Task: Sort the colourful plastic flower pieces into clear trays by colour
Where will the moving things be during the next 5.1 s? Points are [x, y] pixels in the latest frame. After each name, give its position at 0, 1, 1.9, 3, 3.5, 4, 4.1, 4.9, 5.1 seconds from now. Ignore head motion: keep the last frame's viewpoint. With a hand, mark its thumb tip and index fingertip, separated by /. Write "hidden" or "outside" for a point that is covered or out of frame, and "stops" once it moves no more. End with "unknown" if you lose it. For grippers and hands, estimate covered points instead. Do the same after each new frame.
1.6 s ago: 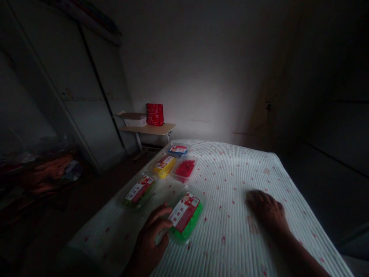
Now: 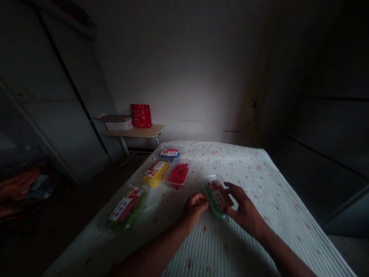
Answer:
clear plastic tray: [215, 201] [213, 200] [193, 187] [200, 183] [203, 186] [208, 189] [213, 185] [263, 167] [263, 168]
clear lid with label: [220, 194] [219, 190] [238, 187] [233, 177] [233, 185] stops
green plastic flower discs: [213, 202] [213, 200] [194, 188] [213, 208] stops
left hand: [208, 204]/[207, 203] [204, 199]/[204, 199] [200, 198]/[189, 178] [200, 204]/[195, 189] [194, 203]/[183, 182] [191, 197]/[184, 180] [193, 198]/[188, 181] [196, 198]/[192, 182] [195, 198]/[192, 183]
right hand: [223, 205]/[221, 193] [226, 198]/[223, 196] [257, 186]/[252, 190] [244, 190]/[244, 191] [245, 191]/[245, 187] [222, 219]/[217, 208] [230, 208]/[227, 204] [274, 183]/[270, 181] [276, 181]/[273, 180]

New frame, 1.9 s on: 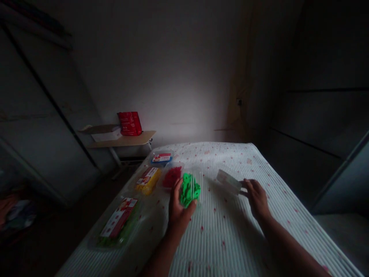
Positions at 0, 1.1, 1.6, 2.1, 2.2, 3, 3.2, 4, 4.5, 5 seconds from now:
clear plastic tray: [188, 189] [193, 184] [197, 187] [201, 189] [206, 185] [253, 161] stops
clear lid with label: [229, 182] [224, 174] [224, 181] [224, 181] [224, 181] [224, 181] [224, 181] [221, 181] [225, 182] [264, 214]
green plastic flower discs: [189, 190] [208, 209] stops
left hand: [194, 199]/[182, 180] [194, 205]/[187, 191] [188, 205]/[175, 186] [184, 199]/[177, 183] [187, 200]/[181, 184] [190, 199]/[185, 184] [189, 199]/[185, 185] [195, 203]/[193, 189] [204, 213]/[203, 197] [177, 191]/[172, 179]
right hand: [246, 179]/[243, 184] [236, 184]/[236, 186] [237, 185]/[238, 181] [216, 216]/[212, 206] [224, 204]/[221, 201] [264, 174]/[261, 173] [266, 172]/[263, 171] [223, 189]/[228, 178] [230, 194]/[233, 183] [282, 232]/[269, 210]

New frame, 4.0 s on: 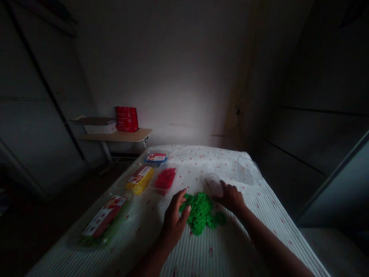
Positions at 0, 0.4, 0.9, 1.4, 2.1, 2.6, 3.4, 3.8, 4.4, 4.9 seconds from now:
clear lid with label: [214, 186] [219, 188] [253, 222] [266, 243] [262, 216] stops
clear plastic tray: [165, 181] [165, 181] [165, 181] [166, 182] [168, 188] [171, 188] [173, 195] [174, 195] [177, 194] [184, 195]
plain clear lid: [165, 176] [165, 176] [165, 176] [167, 177] [168, 182] [172, 183] [176, 189] [177, 189] [205, 175] [209, 174]
red plastic flower pieces: [165, 178] [165, 178] [165, 178] [167, 180] [170, 185] [171, 186] [175, 193] [176, 193] [179, 192] [187, 194]
left hand: [187, 206]/[186, 192] [195, 217]/[195, 201] [170, 192]/[165, 180] [169, 194]/[167, 185] [164, 197]/[161, 182] [168, 196]/[158, 179] [177, 201]/[157, 179] [176, 204]/[158, 179] [179, 202]/[169, 181] [178, 205]/[190, 195]
right hand: [215, 194]/[221, 184] [222, 200]/[225, 190] [268, 241]/[257, 219] [284, 267]/[270, 239] [238, 215]/[233, 204] [195, 197]/[186, 184] [182, 200]/[182, 200] [185, 199]/[183, 201] [205, 183]/[208, 185] [208, 185]/[212, 186]

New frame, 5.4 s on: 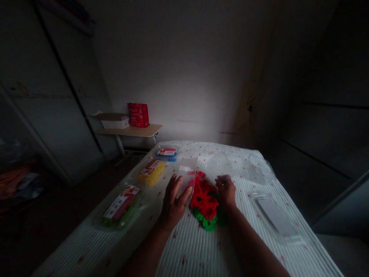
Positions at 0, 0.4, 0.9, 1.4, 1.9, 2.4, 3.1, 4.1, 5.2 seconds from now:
clear plastic tray: [186, 185] [179, 178] [187, 180] [191, 184] [216, 182] [249, 168] [240, 167] [229, 169] [229, 169]
plain clear lid: [217, 169] [216, 168] [209, 170] [207, 173] hidden hidden hidden [205, 175] [271, 211]
left hand: [183, 193]/[192, 189] [182, 189]/[176, 179] [188, 193]/[165, 175] [192, 198]/[169, 176] [201, 195]/[203, 192] [226, 167]/[223, 168] [224, 172]/[224, 165] [197, 167]/[201, 163] [240, 254]/[244, 255]
right hand: [218, 180]/[219, 180] [225, 181]/[223, 177] [222, 175]/[218, 172] [213, 177]/[210, 170] [232, 162]/[226, 162] [264, 181]/[257, 175] [254, 182]/[250, 177] [278, 201]/[275, 196] [297, 217]/[288, 210]

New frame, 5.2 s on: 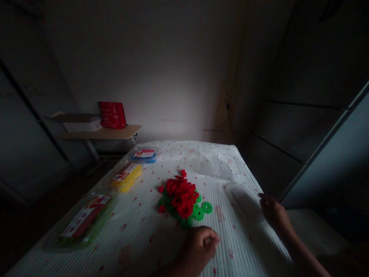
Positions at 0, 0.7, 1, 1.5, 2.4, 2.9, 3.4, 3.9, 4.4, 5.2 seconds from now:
clear lid with label: [246, 202] [246, 202] [246, 202] [246, 202] [246, 202] [246, 202] [240, 199] [246, 211] [229, 218] [229, 218]
green plastic flower discs: [193, 214] [193, 214] [193, 214] [193, 214] [193, 214] [193, 214] [193, 214] [193, 214] [187, 221] [169, 226]
plain clear lid: [243, 199] [237, 198] [207, 227] [196, 223] [245, 206] [242, 206] [238, 200] [243, 210] [230, 216] [230, 216]
red plastic flower pieces: [182, 195] [182, 195] [182, 195] [182, 195] [182, 195] [182, 195] [182, 195] [180, 199] [181, 206] [175, 219]
left hand: [214, 245]/[218, 244] [213, 235]/[215, 226] [199, 220]/[202, 215] [191, 211]/[191, 208] [206, 229]/[206, 229] [205, 230]/[207, 230] [207, 231]/[208, 232] [184, 174]/[186, 167] [188, 186]/[189, 184] [169, 190]/[171, 185]
right hand: [263, 200]/[256, 195] [254, 198]/[249, 194] [233, 210]/[230, 206] [230, 222]/[222, 215] [250, 216]/[247, 205] [245, 217]/[245, 202] [237, 204]/[240, 191] [248, 219]/[249, 202] [208, 199]/[206, 190] [179, 184]/[179, 177]

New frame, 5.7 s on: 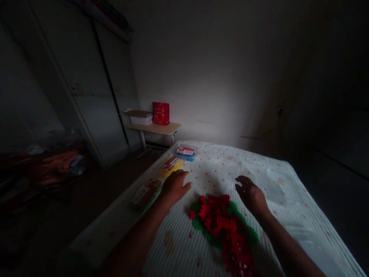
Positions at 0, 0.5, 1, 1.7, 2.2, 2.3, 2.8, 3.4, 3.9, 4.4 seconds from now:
clear tray of lime green pieces: [145, 196] [148, 197] [180, 219] [220, 204] [220, 200] [219, 202] [205, 186] [209, 189] [210, 192] [210, 193]
clear lid with label: [145, 191] [149, 190] [178, 207] [222, 193] [220, 192] [220, 194] [214, 188] [218, 190] [219, 192] [230, 187]
left hand: [190, 183]/[190, 174] [149, 212]/[148, 185] [166, 236]/[177, 203] [196, 194]/[200, 175] [196, 186]/[209, 183] [197, 187]/[213, 186] unknown
right hand: [239, 184]/[235, 180] [233, 192]/[227, 189] [216, 221]/[210, 196] [243, 220]/[244, 208] [234, 206]/[234, 199] [233, 203]/[236, 203] [224, 214]/[222, 209] [221, 220]/[226, 227] [226, 221]/[226, 231] [247, 208]/[249, 212]

